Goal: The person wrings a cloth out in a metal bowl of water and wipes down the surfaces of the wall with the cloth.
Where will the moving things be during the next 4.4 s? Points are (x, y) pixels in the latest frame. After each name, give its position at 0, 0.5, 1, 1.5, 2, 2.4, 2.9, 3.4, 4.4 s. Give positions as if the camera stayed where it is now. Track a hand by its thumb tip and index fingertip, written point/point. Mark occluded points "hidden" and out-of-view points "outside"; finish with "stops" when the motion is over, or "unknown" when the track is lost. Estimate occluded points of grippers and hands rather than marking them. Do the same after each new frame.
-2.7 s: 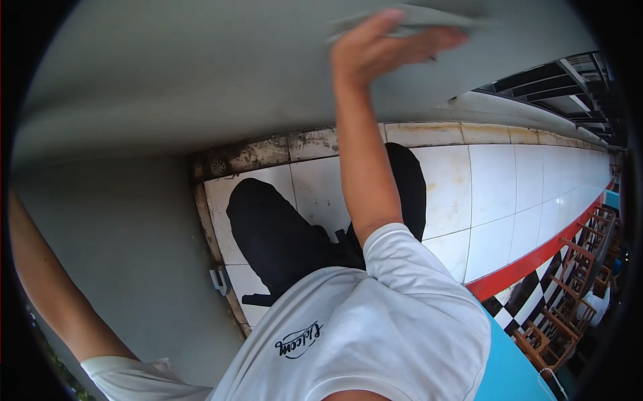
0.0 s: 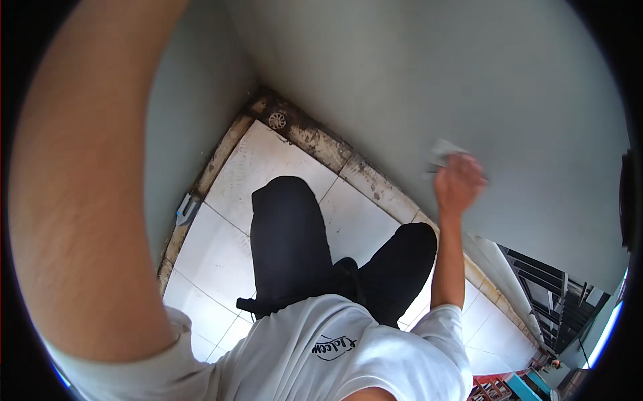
grey cleaning cloth: hidden hidden hidden (396, 111) (333, 31) (511, 91) (343, 7) hidden hidden

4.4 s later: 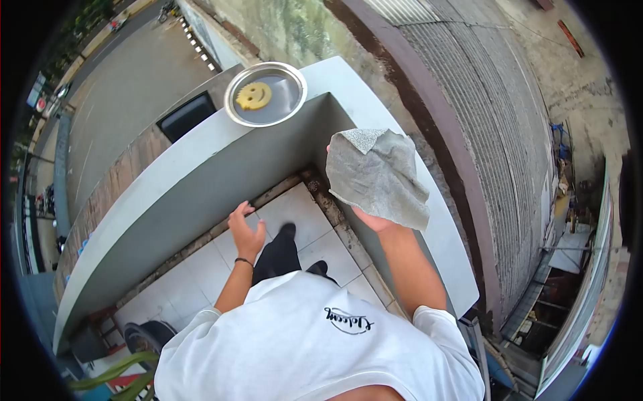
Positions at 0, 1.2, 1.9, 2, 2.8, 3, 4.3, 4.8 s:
grey cleaning cloth: (377, 177) (257, 96) (253, 94) (253, 95) (246, 89) (250, 94) (249, 77) (247, 66)
left hand: (259, 219)/(247, 202) (249, 97)/(248, 93) (240, 95)/(237, 91) (237, 93)/(233, 89) (233, 81)/(233, 77) (226, 84)/(225, 81) (224, 67)/(223, 69) (248, 76)/(235, 62)
right hand: (391, 155)/(357, 144) (263, 96)/(260, 86) (263, 88)/(263, 85) (263, 84)/(264, 83) (257, 84)/(257, 81) (261, 81)/(261, 79) (269, 54)/(268, 55) (248, 66)/(248, 61)

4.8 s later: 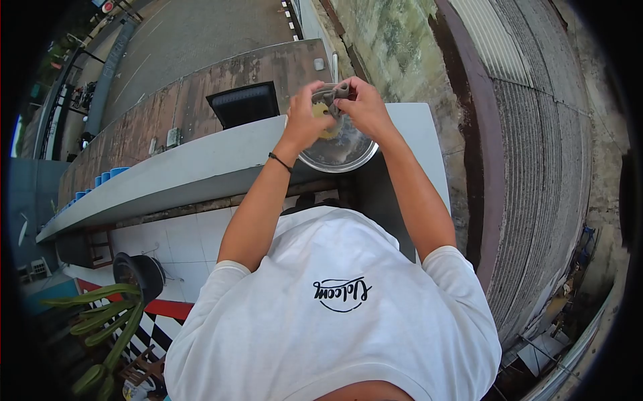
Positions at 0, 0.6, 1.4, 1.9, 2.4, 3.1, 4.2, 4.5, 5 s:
grey cleaning cloth: (334, 97) (339, 122) (336, 125) (344, 95) (344, 94) (339, 96) (343, 290) (325, 268) (325, 195)
left hand: (331, 110)/(322, 85) (330, 107)/(337, 95) (335, 124)/(340, 112) (334, 98)/(331, 97) (333, 98)/(330, 99) (318, 99)/(327, 83) (241, 300)/(232, 305) (235, 303)/(228, 306) (203, 225)/(203, 227)
right hand: (336, 100)/(337, 91) (342, 110)/(348, 103) (332, 137)/(334, 125) (343, 110)/(349, 108) (342, 108)/(346, 108) (337, 106)/(347, 102) (343, 283)/(343, 279) (322, 264)/(323, 261) (324, 193)/(327, 194)

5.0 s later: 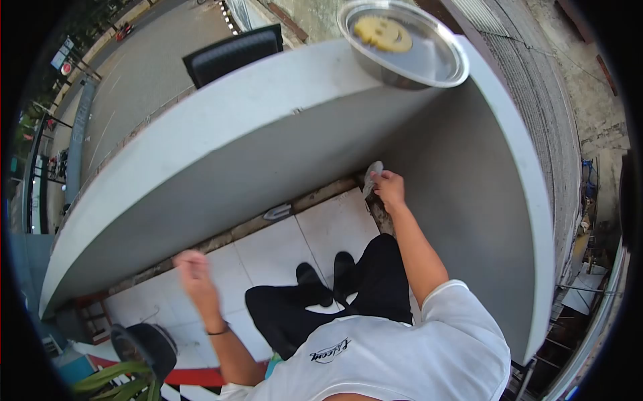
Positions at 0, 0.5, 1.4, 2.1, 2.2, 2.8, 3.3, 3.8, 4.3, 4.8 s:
grey cleaning cloth: (373, 177) (411, 132) (418, 104) (305, 129) (394, 109) (215, 172) (341, 117) (198, 169) (196, 153) (105, 216)
left hand: (201, 264)/(202, 266) (130, 139)/(123, 154) (158, 119)/(145, 139) (163, 117)/(144, 127) (168, 115)/(146, 123) (150, 138)/(138, 142) (111, 240)/(105, 247) (69, 195)/(54, 199) (78, 195)/(62, 195) (78, 193)/(62, 194)
right hand: (371, 175)/(373, 177) (403, 135)/(406, 134) (415, 109)/(420, 102) (316, 136)/(316, 129) (384, 114)/(390, 106) (237, 171)/(227, 170) (345, 119)/(352, 111) (204, 172)/(198, 166) (194, 158)/(203, 148) (116, 218)/(120, 214)

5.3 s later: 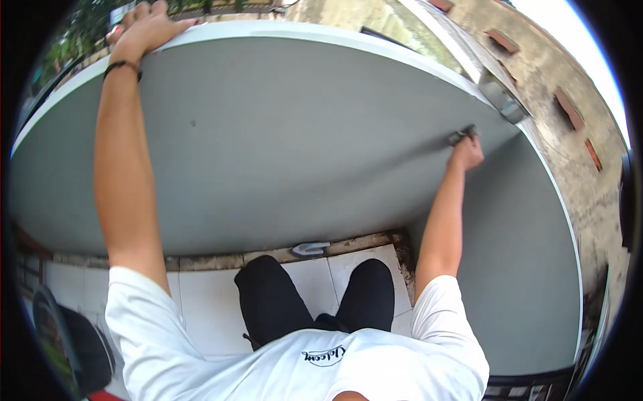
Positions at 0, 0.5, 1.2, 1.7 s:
grey cleaning cloth: (462, 135) (172, 121) (401, 126) (396, 136)
right hand: (466, 136)/(470, 128) (186, 134)/(179, 117) (400, 135)/(401, 129) (395, 146)/(398, 136)

